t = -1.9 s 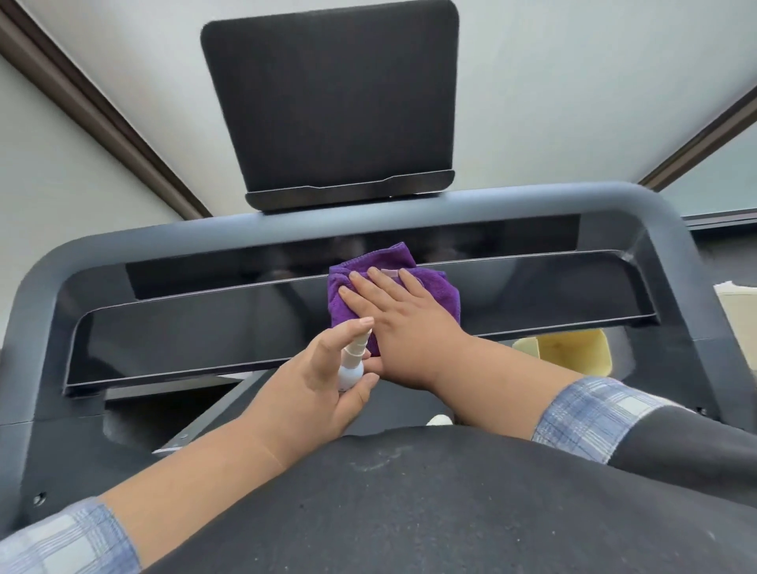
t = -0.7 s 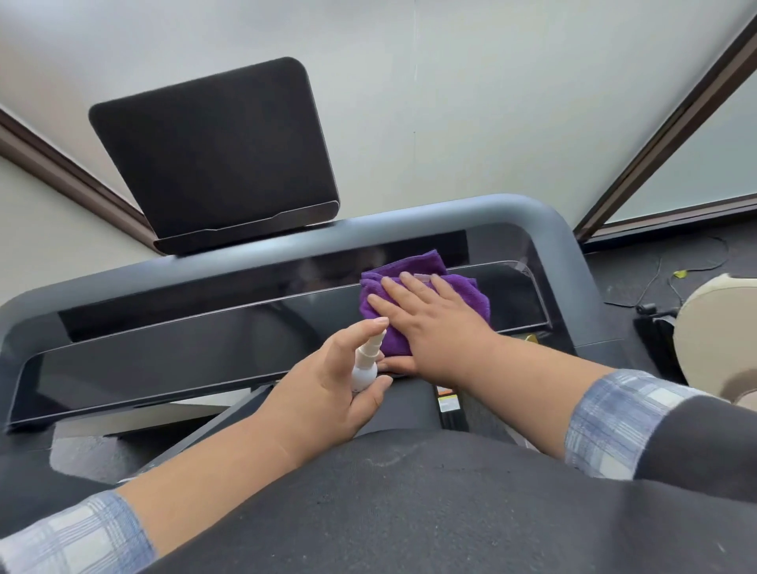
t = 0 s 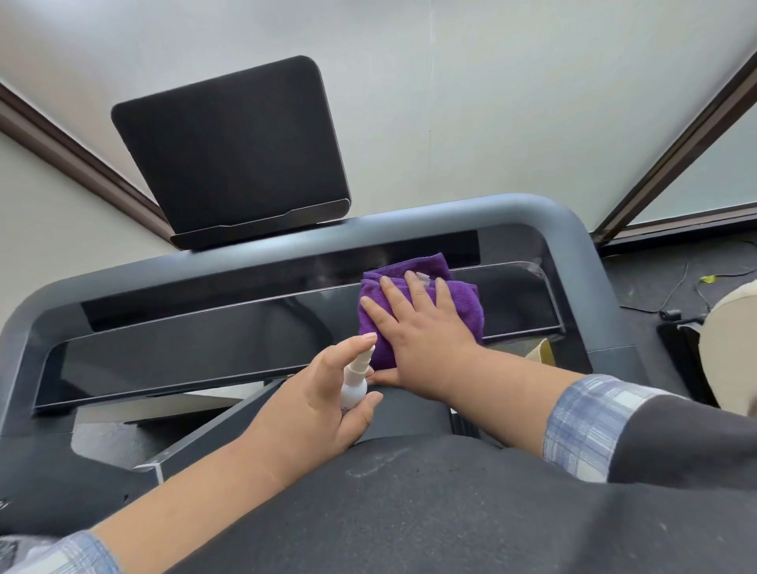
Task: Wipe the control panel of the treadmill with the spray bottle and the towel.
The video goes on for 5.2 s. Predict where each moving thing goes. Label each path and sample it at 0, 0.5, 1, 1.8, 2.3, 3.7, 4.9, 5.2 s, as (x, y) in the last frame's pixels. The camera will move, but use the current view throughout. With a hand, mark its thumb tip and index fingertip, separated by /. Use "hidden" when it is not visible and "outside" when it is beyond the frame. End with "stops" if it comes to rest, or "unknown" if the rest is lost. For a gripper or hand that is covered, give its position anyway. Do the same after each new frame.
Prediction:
purple towel: (419, 305) (468, 302) (320, 317) (107, 358) (79, 362) (59, 287) outside outside
small white spray bottle: (354, 383) (335, 377) (206, 418) outside outside outside outside outside
left hand: (376, 396)/(372, 333) (360, 389)/(351, 327) (236, 422)/(206, 365) (3, 528)/outside outside outside outside outside
right hand: (364, 375)/(367, 294) (404, 358)/(419, 277) (270, 387)/(277, 303) (73, 433)/(70, 348) (49, 429)/(37, 369) (27, 340)/(25, 282) (25, 505)/outside outside

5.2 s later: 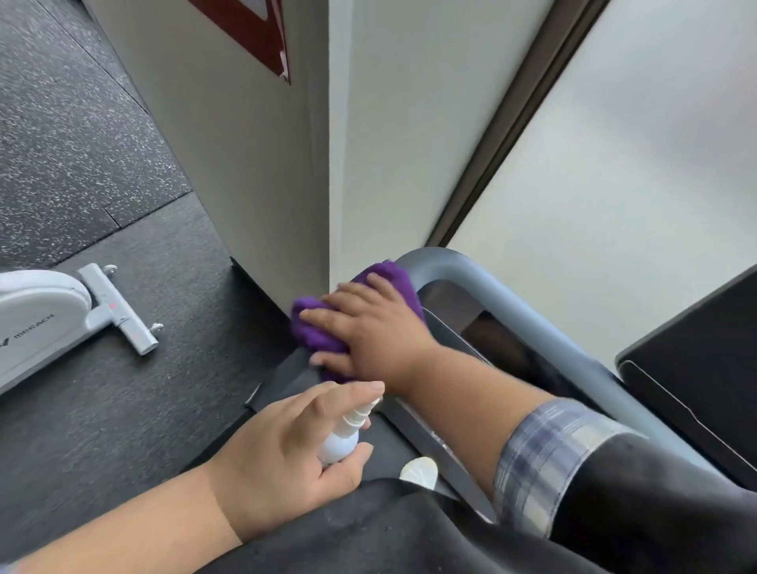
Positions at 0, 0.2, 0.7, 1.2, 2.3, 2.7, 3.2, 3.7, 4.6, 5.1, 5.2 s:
purple towel: (358, 308) (448, 260) (369, 302) (366, 309) (440, 425) (436, 454) (508, 459) (547, 451) (525, 308) (445, 265) (427, 274)
small white spray bottle: (342, 439) (345, 441) (314, 464) (315, 464) (316, 352) (325, 339) (411, 269) (411, 305) (412, 398) (375, 431) (374, 439)
left hand: (371, 448)/(379, 375) (373, 454)/(386, 379) (344, 468)/(345, 395) (344, 473)/(346, 397) (330, 360)/(331, 317) (344, 349)/(342, 302) (424, 280)/(420, 247) (507, 306)/(517, 273) (437, 406)/(446, 349) (403, 434)/(407, 377) (402, 441)/(407, 384)
right hand: (316, 356)/(311, 310) (406, 265)/(411, 235) (312, 336)/(312, 306) (320, 350)/(315, 305) (450, 391)/(444, 371) (447, 437)/(448, 394) (522, 453)/(529, 402) (551, 441)/(562, 395) (479, 305)/(511, 284) (405, 304)/(400, 248) (387, 327)/(374, 270)

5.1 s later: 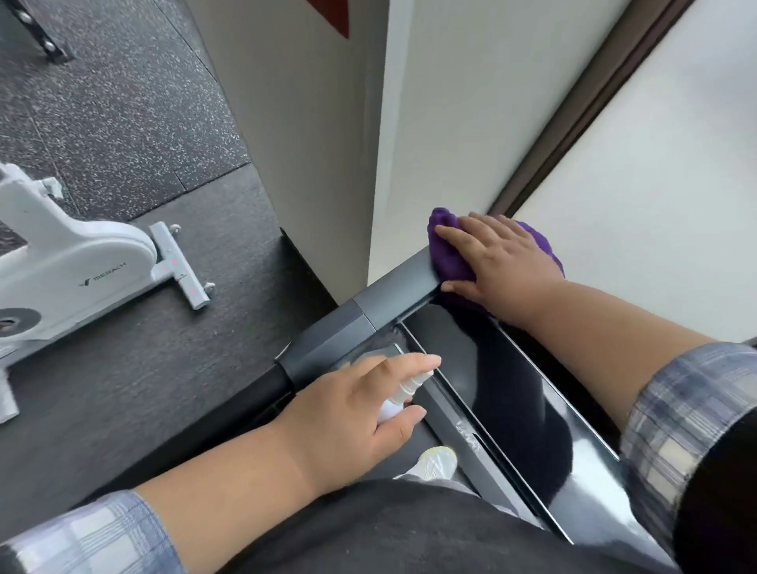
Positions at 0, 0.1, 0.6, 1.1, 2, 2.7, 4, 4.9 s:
purple towel: (490, 247) (469, 255) (340, 330) (485, 251) (500, 268) (609, 411) (486, 353) (622, 492)
small white spray bottle: (394, 402) (391, 410) (379, 445) (371, 462) (374, 492) (463, 537) (392, 528) outside
left hand: (422, 410)/(433, 354) (420, 418)/(433, 360) (410, 446)/(429, 386) (403, 472)/(425, 407) (406, 504)/(435, 442) (482, 563)/(546, 515) (412, 546)/(468, 505) outside
right hand: (442, 284)/(444, 226) (420, 305)/(414, 246) (311, 369)/(282, 345) (441, 276)/(442, 226) (452, 290)/(473, 233) (627, 390)/(647, 359) (396, 363)/(453, 298) (587, 520)/(648, 458)

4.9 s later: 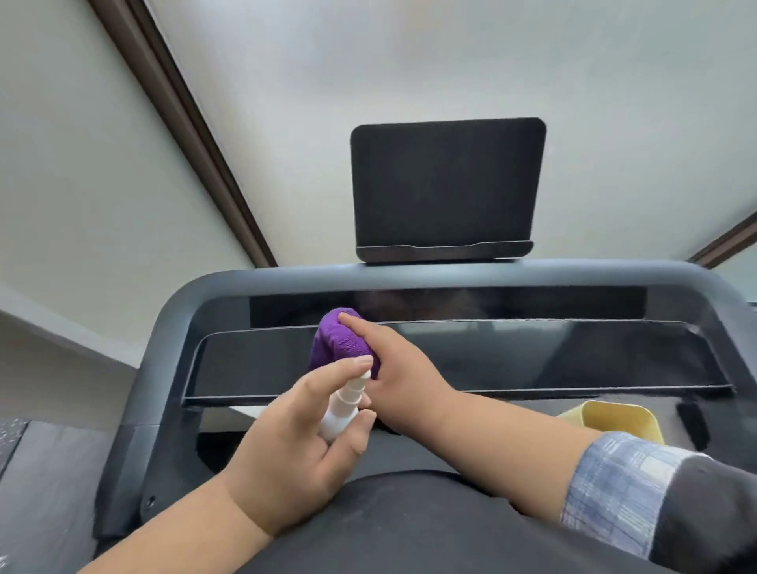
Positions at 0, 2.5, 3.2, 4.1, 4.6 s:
purple towel: (342, 343) (482, 277) (673, 282) (714, 374) outside
small white spray bottle: (341, 412) (457, 299) (604, 301) hidden hidden
left hand: (366, 411)/(365, 352) (478, 317)/(500, 268) (619, 309)/(628, 271) (659, 277)/(673, 257) outside
right hand: (341, 376)/(337, 314) (446, 314)/(440, 273) (641, 290)/(652, 257) (705, 389)/(706, 344) outside

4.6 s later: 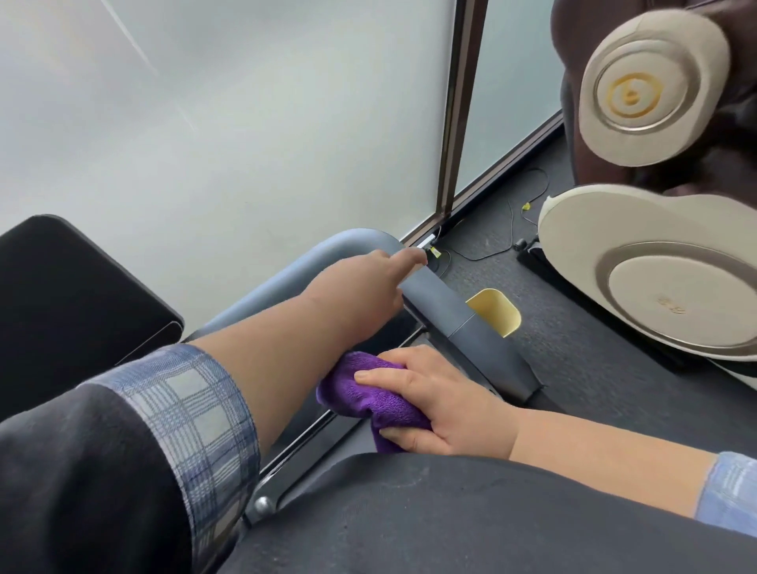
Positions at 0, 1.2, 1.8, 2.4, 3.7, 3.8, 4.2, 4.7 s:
purple towel: (373, 395) (436, 350) (490, 358) (390, 275) (333, 272) (336, 270) (329, 264) (256, 305)
small white spray bottle: hidden (375, 295) (370, 360) (347, 380) (313, 384) (307, 385) (231, 418) (170, 438)
left hand: (395, 280)/(419, 252) (393, 301)/(391, 258) (391, 360)/(386, 313) (375, 381)/(361, 329) (340, 380)/(318, 330) (334, 381)/(314, 331) (256, 413)/(236, 356) (203, 437)/(186, 376)
right hand: (380, 416)/(360, 364) (455, 365)/(449, 307) (464, 369)/(485, 300) (363, 274)/(395, 217) (279, 308)/(274, 261) (293, 297)/(281, 256) (281, 294)/(278, 251) (217, 353)/(198, 307)

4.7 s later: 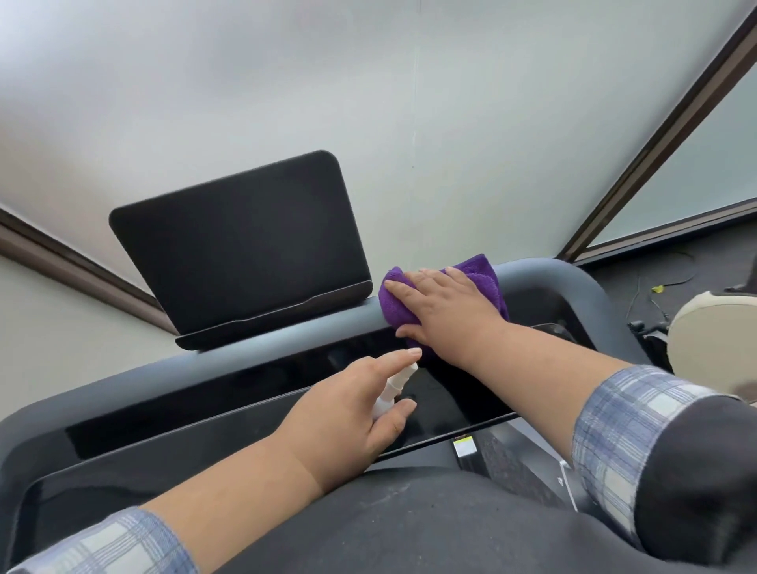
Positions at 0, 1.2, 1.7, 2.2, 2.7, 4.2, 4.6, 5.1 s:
purple towel: (444, 296) (619, 356) (580, 319) (587, 334) (634, 401) (445, 305) (393, 334) (333, 423)
small white spray bottle: (388, 395) (532, 393) (525, 407) (494, 422) (530, 431) (369, 433) (250, 435) hidden
left hand: (414, 408)/(419, 347) (549, 410)/(583, 359) (547, 424)/(564, 364) (518, 432)/(529, 374) (548, 445)/(577, 398) (392, 434)/(387, 376) (274, 433)/(267, 381) (233, 357)/(238, 324)
right hand: (395, 325)/(389, 275) (582, 369)/(615, 307) (555, 324)/(579, 259) (561, 333)/(589, 271) (599, 401)/(642, 331) (392, 314)/(396, 277) (355, 330)/(367, 296) (341, 410)/(359, 362)

